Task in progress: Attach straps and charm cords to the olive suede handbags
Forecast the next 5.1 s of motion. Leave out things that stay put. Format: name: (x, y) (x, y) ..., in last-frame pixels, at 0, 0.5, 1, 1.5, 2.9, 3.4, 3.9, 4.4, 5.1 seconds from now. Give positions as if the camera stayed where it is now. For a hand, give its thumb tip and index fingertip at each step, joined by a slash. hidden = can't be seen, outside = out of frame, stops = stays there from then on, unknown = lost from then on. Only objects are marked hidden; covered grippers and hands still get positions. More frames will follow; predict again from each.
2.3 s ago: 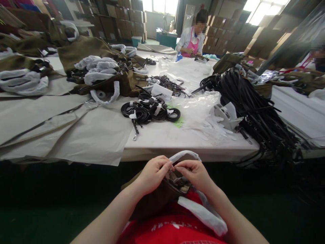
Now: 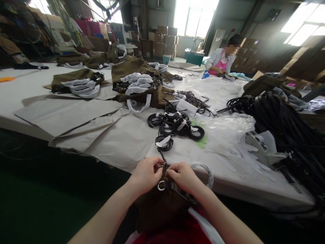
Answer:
olive suede handbag: (161, 207) (162, 201) (173, 200) (175, 206) (167, 198) (164, 202) (165, 224) (167, 211) (155, 192)
coiled black strap: (164, 142) (165, 142) (171, 149) (173, 150) (167, 150) (179, 156) hidden hidden hidden
left hand: (162, 169)/(165, 166) (166, 158)/(164, 161) (181, 166)/(180, 166) (188, 179)/(189, 184) (168, 150)/(159, 145) (172, 160)/(172, 148) unknown
right hand: (169, 173)/(167, 180) (175, 166)/(171, 167) (190, 174)/(191, 165) (193, 184)/(189, 185) (206, 208)/(202, 205) (197, 210)/(193, 215) (183, 240)/(181, 243) (185, 216)/(183, 216) (203, 181)/(200, 179)

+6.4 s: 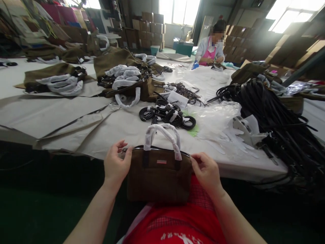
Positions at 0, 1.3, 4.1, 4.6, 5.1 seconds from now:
olive suede handbag: (159, 176) (163, 197) hidden hidden (161, 165)
left hand: (131, 148)/(125, 142) (164, 196)/(161, 183) unknown
right hand: (193, 158)/(191, 159) (190, 190)/(187, 178) (188, 102)/(187, 103) (187, 99)/(190, 98) (206, 99)/(201, 106)

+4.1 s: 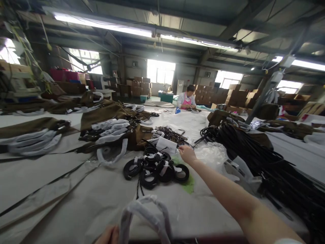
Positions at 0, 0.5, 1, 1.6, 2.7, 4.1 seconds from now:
braided charm cord: hidden hidden (195, 156) outside outside outside
right hand: (178, 149)/(178, 149) (177, 144)/(179, 143) (196, 152)/(193, 158) outside outside outside

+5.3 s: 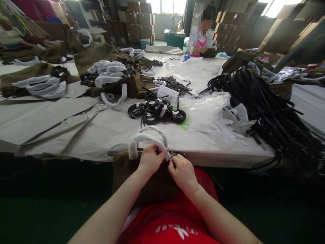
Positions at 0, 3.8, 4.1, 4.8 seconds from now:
olive suede handbag: (145, 180) (155, 115) stops
braided charm cord: (172, 157) (169, 114) stops
olive suede handbag: hidden (56, 82) (67, 180) (147, 201)
left hand: (169, 148)/(164, 154) outside (103, 50)/(94, 73) (145, 202)/(153, 184)

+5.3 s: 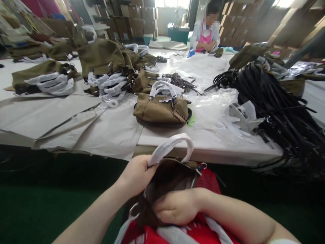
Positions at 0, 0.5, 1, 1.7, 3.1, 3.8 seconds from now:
olive suede handbag: (168, 190) (168, 193) (166, 185) (159, 179) (161, 187) (160, 189)
left hand: (162, 165)/(159, 174) (163, 164)/(162, 164) (158, 160)/(160, 158) (160, 164)/(160, 161) (162, 168)/(165, 165) (155, 165)/(160, 160)
right hand: (158, 215)/(148, 227) (151, 193)/(148, 194) (154, 181)/(154, 184) (179, 164)/(180, 164) (166, 164)/(163, 164) (160, 173)/(158, 175)

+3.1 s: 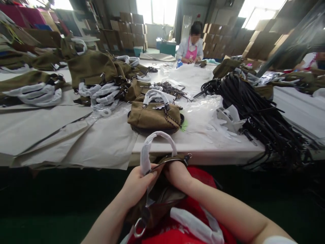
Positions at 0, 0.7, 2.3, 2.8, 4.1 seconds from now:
olive suede handbag: (160, 193) (160, 195) (166, 170) (159, 184) (160, 195)
left hand: (160, 172)/(163, 170) (153, 171)/(157, 166) (146, 169)/(151, 171) (144, 168)/(150, 168) (155, 175)/(156, 171)
right hand: (164, 170)/(160, 170) (158, 179)/(156, 182) (182, 127)/(184, 124) (189, 134)/(185, 134) (144, 203)/(143, 203)

